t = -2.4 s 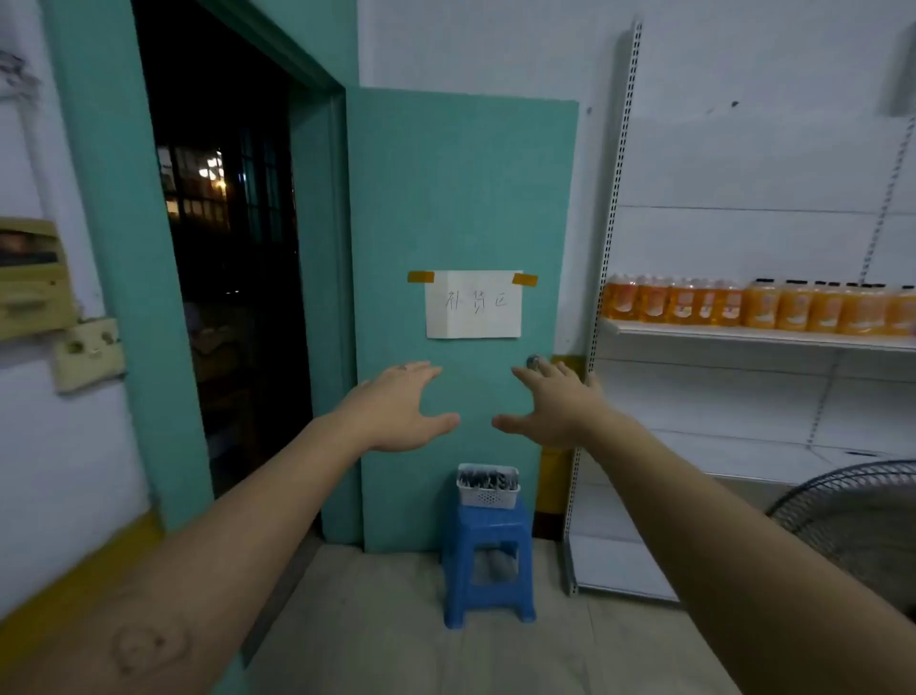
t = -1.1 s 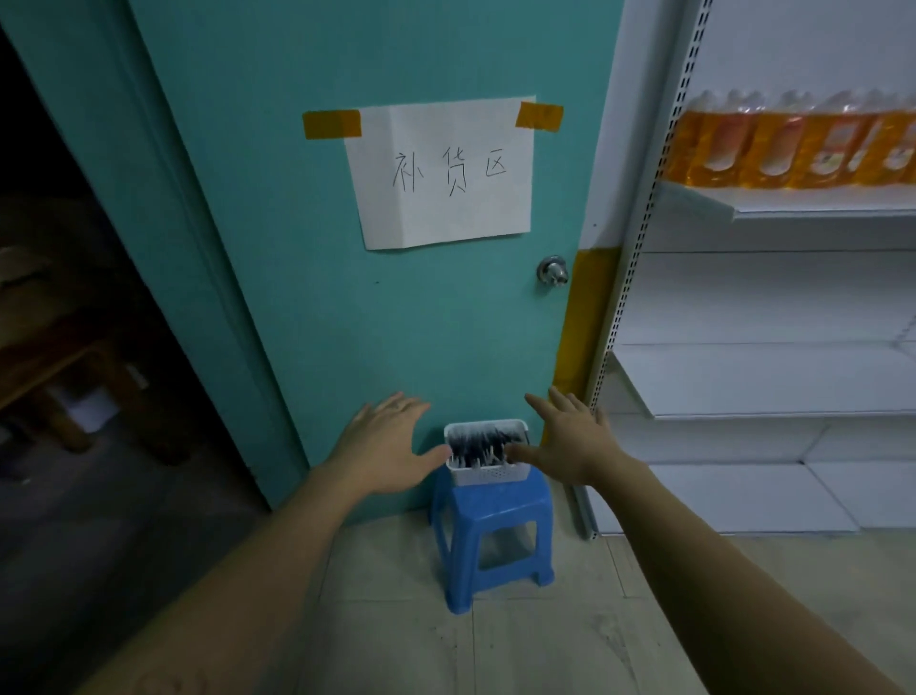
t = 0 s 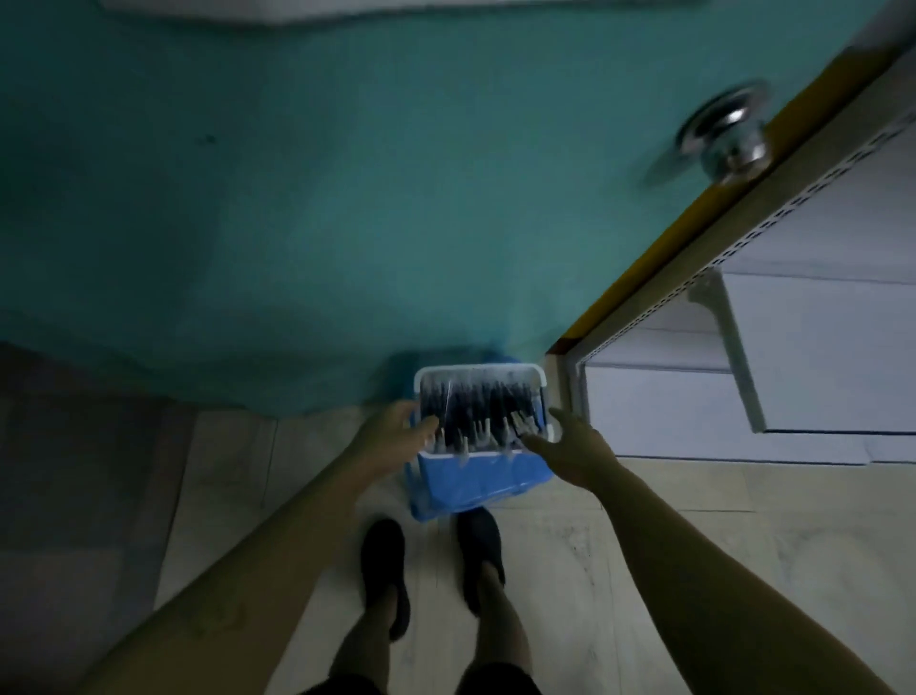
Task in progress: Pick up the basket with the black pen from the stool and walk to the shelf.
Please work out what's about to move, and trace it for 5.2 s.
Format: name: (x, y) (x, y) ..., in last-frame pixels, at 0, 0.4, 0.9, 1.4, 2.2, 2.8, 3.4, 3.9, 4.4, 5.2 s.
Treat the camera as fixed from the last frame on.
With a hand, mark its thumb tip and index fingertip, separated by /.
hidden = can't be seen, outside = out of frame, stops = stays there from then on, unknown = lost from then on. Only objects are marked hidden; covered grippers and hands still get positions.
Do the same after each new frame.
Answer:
white plastic basket of pens: (482, 410) (482, 410) (480, 412) (488, 432) (287, 455) outside hidden hidden hidden hidden
left hand: (442, 419)/(434, 433) (437, 404)/(435, 411) (435, 392)/(441, 407) (451, 427)/(441, 442) (162, 537)/(160, 607) unknown
right hand: (522, 436)/(550, 409) (532, 404)/(556, 396) (536, 395)/(538, 407) (538, 417)/(549, 430) (326, 392)/(379, 384) unknown

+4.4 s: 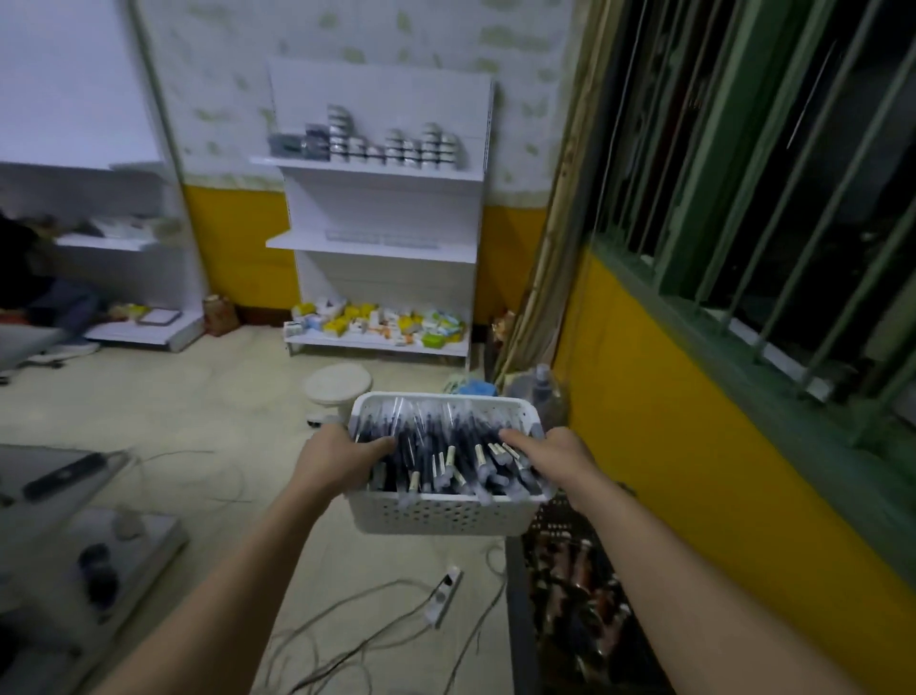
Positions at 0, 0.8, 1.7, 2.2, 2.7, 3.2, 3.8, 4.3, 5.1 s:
white plastic basket of pens: (445, 461) (362, 303) (339, 242) (349, 235) (334, 232) (337, 230) (371, 255) (367, 295) (368, 336)
left hand: (397, 435)/(370, 455) (333, 292)/(317, 302) (317, 236)/(311, 241) (328, 231)/(323, 234) (315, 229)/(312, 234) (320, 226)/(315, 230) (354, 254)/(350, 257) (354, 293)/(352, 295) (358, 330)/(355, 336)
right hand: (500, 423)/(522, 451) (393, 283)/(410, 301) (362, 233)/(373, 241) (367, 225)/(374, 235) (352, 226)/(358, 228) (350, 225)/(358, 235) (385, 252)/(391, 256) (383, 293)/(386, 298) (382, 335)/(383, 337)

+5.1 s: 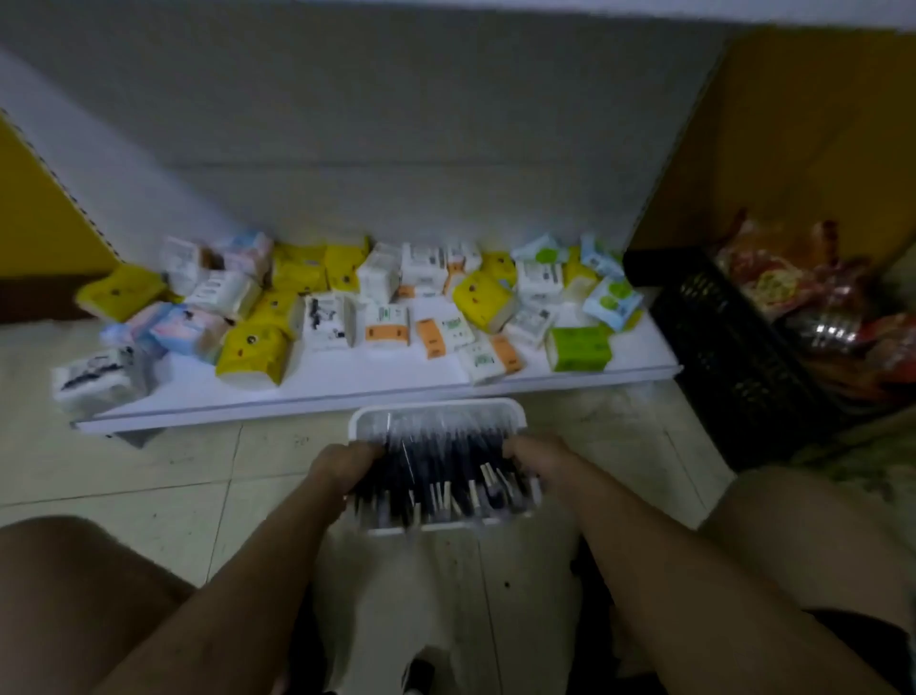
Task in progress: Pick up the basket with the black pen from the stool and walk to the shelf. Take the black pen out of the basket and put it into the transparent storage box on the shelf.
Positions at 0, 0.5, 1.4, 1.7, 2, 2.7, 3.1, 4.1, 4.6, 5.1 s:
white plastic basket of pens: (439, 466) (428, 507) (414, 474) (414, 468) (412, 464) (407, 453) (407, 453) (407, 453) hidden hidden
black pen with clear cap: hidden hidden hidden hidden hidden hidden hidden (374, 338) (131, 2) outside
black pen with clear cap: hidden hidden hidden hidden hidden hidden hidden (408, 337) (251, 27) outside
left hand: (385, 445)/(374, 466) (361, 496)/(348, 516) (366, 458)/(361, 473) (366, 464)/(362, 471) (366, 460)/(359, 464) (382, 454)/(383, 453) (430, 469)/(429, 457) (375, 348)/(381, 324) (157, 12)/(142, 1) outside
right hand: (504, 454)/(504, 456) (505, 495)/(507, 498) (456, 462)/(458, 465) (460, 453)/(459, 456) (458, 449)/(457, 455) (430, 434)/(435, 437) (431, 488)/(435, 464) (400, 353)/(406, 346) (226, 67)/(226, 36) outside

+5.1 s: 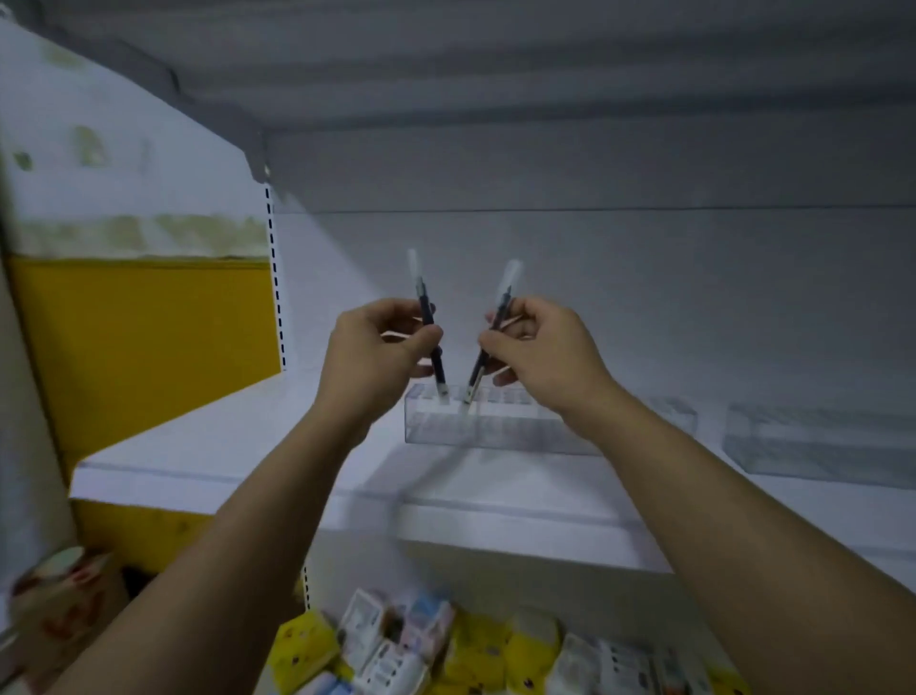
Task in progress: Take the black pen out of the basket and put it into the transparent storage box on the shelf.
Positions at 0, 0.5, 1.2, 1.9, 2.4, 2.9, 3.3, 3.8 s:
black pen with clear cap: (428, 324) (417, 323) (423, 320) (429, 341) (420, 354) (430, 364) stops
black pen with clear cap: (491, 334) (464, 317) (456, 322) (452, 326) (441, 352) (445, 363) stops
left hand: (434, 327)/(435, 311) (423, 328)/(424, 316) (428, 317)/(428, 307) (437, 346)/(433, 339) (428, 358)/(421, 352) (431, 372)/(436, 361) (441, 377)/(422, 326) (624, 667)/(594, 587)
right hand: (483, 334)/(486, 326) (456, 320)/(461, 314) (450, 321)/(454, 316) (443, 326)/(449, 320) (431, 356)/(439, 353) (435, 373)/(443, 369) (457, 362)/(472, 306) (654, 675)/(655, 571)

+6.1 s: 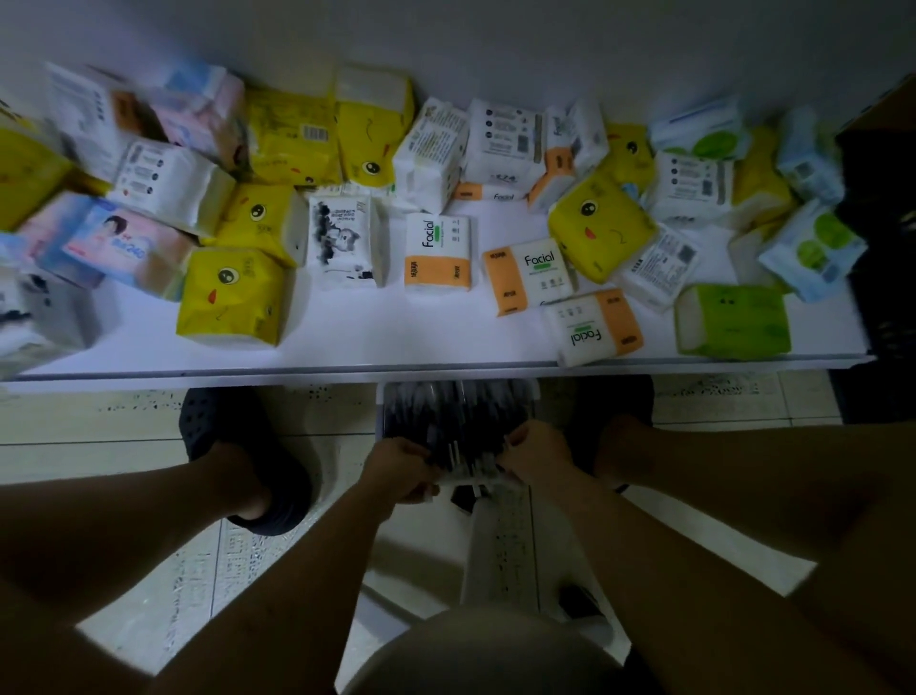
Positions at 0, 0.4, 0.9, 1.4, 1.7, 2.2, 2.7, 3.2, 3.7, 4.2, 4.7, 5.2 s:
black pen with clear cap: hidden (428, 442) (125, 194) hidden hidden hidden hidden hidden hidden hidden hidden hidden
black pen with clear cap: hidden (488, 428) (214, 229) hidden hidden hidden hidden hidden hidden hidden hidden hidden
left hand: (435, 476)/(432, 465) (430, 477)/(440, 450) (92, 267)/outside unknown
right hand: (507, 457)/(505, 453) (482, 478)/(477, 475) (160, 404)/(116, 354) unknown

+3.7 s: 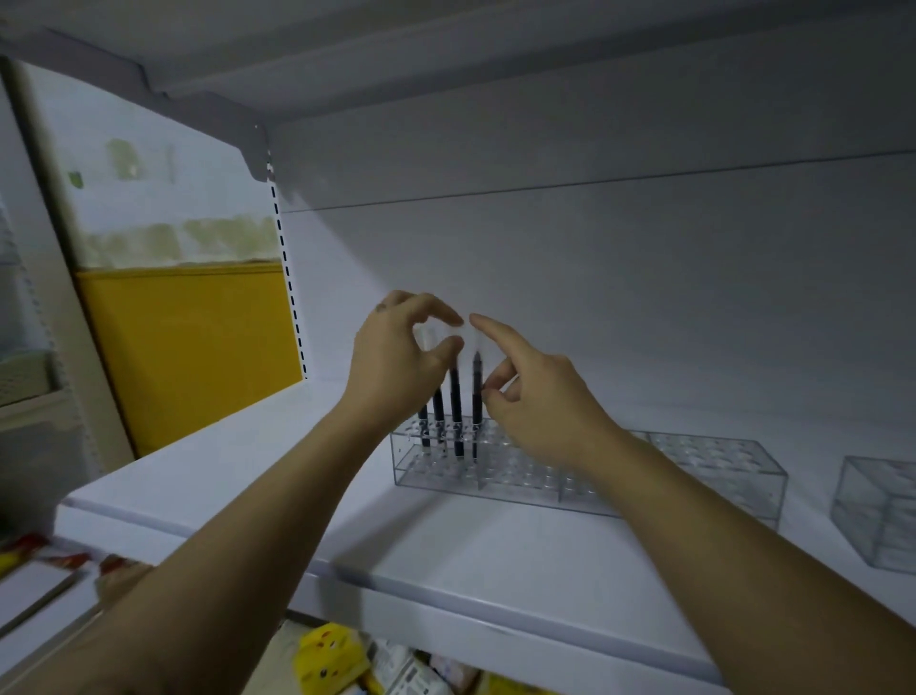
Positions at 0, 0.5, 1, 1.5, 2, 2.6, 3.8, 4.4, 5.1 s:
left hand: (462, 335)/(461, 312) (461, 363)/(461, 306) (547, 550)/(531, 449) outside outside outside outside outside outside
right hand: (484, 386)/(469, 308) (475, 390)/(475, 294) (547, 547)/(551, 419) outside outside outside outside outside outside

